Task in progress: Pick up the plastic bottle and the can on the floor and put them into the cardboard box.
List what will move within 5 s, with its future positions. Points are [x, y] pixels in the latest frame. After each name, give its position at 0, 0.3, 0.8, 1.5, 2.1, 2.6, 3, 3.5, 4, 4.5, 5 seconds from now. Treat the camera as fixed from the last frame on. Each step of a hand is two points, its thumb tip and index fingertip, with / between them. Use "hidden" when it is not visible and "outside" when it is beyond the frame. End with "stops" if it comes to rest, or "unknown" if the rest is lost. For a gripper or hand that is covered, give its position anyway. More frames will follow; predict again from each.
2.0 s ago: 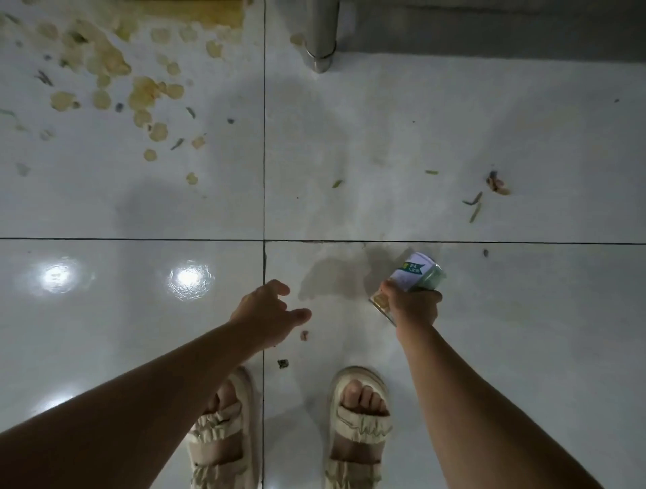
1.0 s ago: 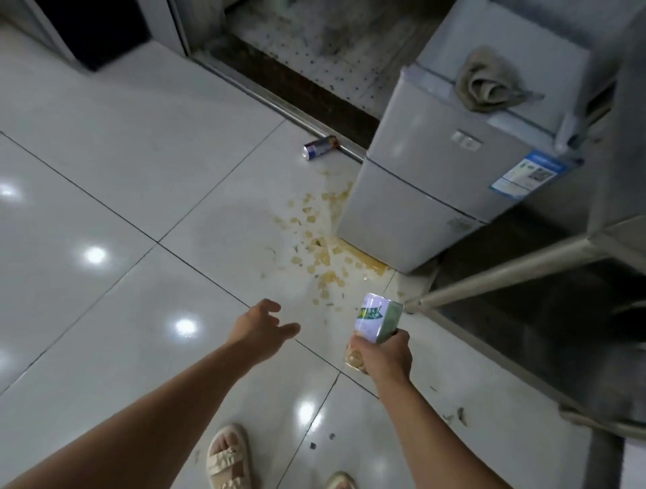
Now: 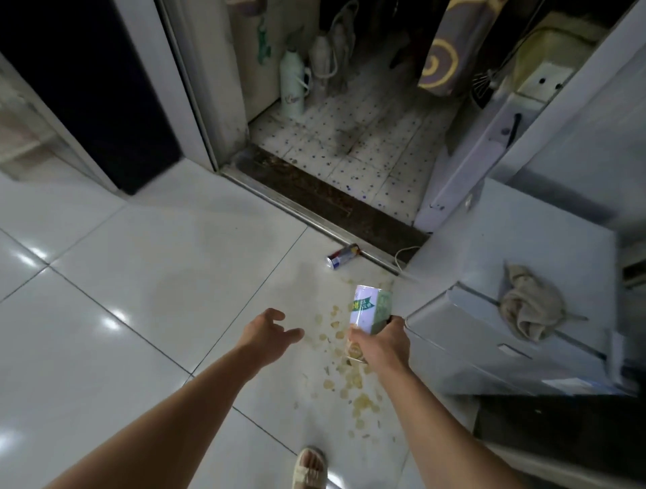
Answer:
short green and white can: [368, 320] [359, 264] [353, 231] [364, 258] [349, 286] [354, 275] [357, 247] [346, 236] [210, 309] outside hidden
tall silver and blue can with red top: [343, 256] [343, 256] [343, 256] [343, 256] [345, 255] [347, 246] [356, 216] [359, 196] [280, 240] outside hidden
left hand: [304, 328]/[285, 317] [295, 249]/[281, 244] [301, 195]/[295, 193] [342, 233]/[338, 226] [342, 264]/[339, 249] [342, 254]/[341, 241] [351, 225]/[352, 211] [346, 205]/[355, 191] [251, 245]/[285, 227] outside/[49, 487] unknown
right hand: [350, 330]/[377, 322] [343, 270]/[369, 269] [337, 227]/[361, 239] [355, 251]/[366, 263] [343, 280]/[355, 291] [346, 268]/[359, 280] [350, 238]/[362, 255] [340, 220]/[349, 247] [211, 283]/[206, 328] outside unknown

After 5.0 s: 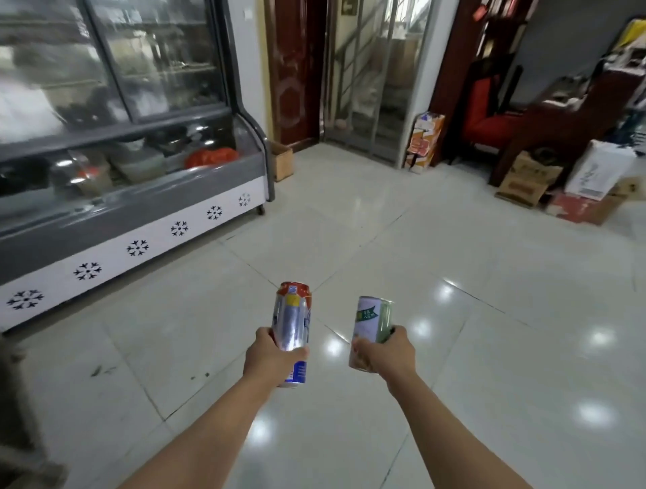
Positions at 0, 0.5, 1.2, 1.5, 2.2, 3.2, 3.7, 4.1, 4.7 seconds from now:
short green and white can: [371, 331] [411, 227] [421, 146] [422, 125] [403, 95] [366, 76] [342, 71] [318, 71] [292, 82]
tall silver and blue can with red top: [292, 331] [352, 225] [377, 140] [384, 120] [375, 97] [348, 78] [325, 75] [307, 77] [292, 91]
left hand: [308, 347]/[280, 333] [366, 233]/[342, 228] [387, 144]/[371, 143] [392, 124]/[379, 122] [383, 98]/[371, 98] [355, 77]/[347, 77] [333, 73]/[324, 75] [314, 74]/[307, 76] [296, 86]/[293, 91]
right hand: [358, 339]/[380, 331] [402, 232]/[416, 229] [414, 147]/[425, 147] [416, 126]/[425, 126] [399, 96]/[404, 96] [364, 76]/[366, 77] [341, 72]/[343, 72] [319, 72]/[319, 72] [294, 82]/[291, 83]

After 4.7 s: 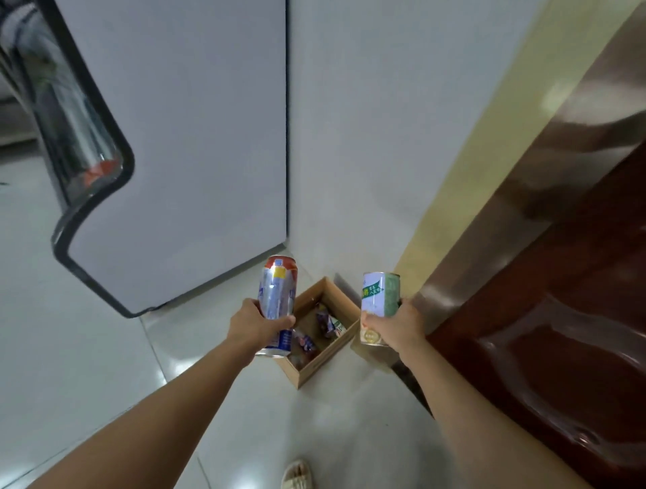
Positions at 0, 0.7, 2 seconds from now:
short green and white can: [380, 308] [346, 264] [319, 330]
tall silver and blue can with red top: [277, 305] [298, 278] [298, 345]
left hand: [294, 316]/[265, 305] [314, 277]/[292, 285] [308, 344]/[290, 350]
right hand: [361, 316]/[388, 306] [339, 271]/[351, 262] [315, 337]/[323, 325]

